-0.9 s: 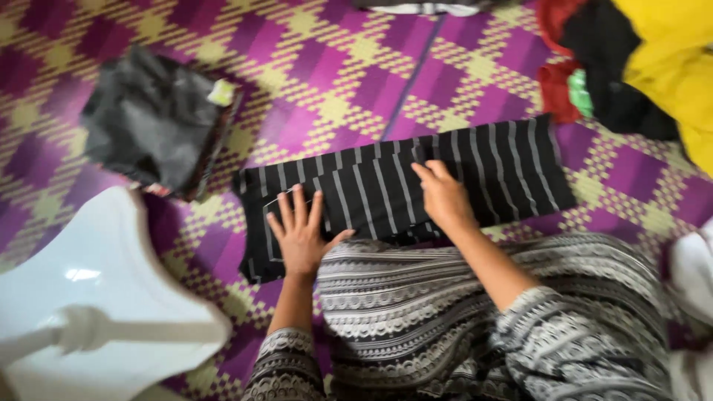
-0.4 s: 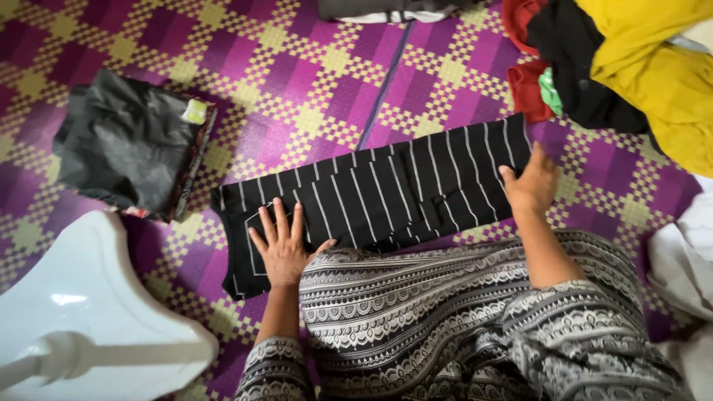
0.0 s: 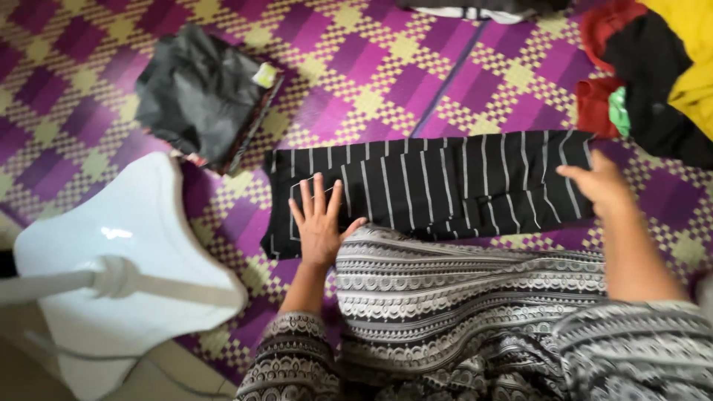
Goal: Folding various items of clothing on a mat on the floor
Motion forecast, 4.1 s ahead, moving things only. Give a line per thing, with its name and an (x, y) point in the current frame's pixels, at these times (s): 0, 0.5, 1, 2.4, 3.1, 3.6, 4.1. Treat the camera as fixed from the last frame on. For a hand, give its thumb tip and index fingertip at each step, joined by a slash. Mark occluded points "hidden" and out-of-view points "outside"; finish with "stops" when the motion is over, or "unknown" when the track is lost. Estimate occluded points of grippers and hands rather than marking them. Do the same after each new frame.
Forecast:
black garment with white stripes: (429, 189) (424, 206) (467, 205) (402, 183) (594, 53) (433, 5) (388, 92)
left hand: (364, 220)/(341, 183) (461, 171)/(439, 169) (480, 147)/(493, 154) (345, 229)/(332, 201) (336, 228)/(325, 197) (348, 232)/(322, 202) (346, 228)/(320, 203)
right hand: (557, 169)/(574, 156) (566, 143)/(575, 108) (577, 108)/(595, 95) (450, 182)/(462, 170) (568, 28)/outside (429, 63)/(438, 82) (434, 125)/(401, 119)

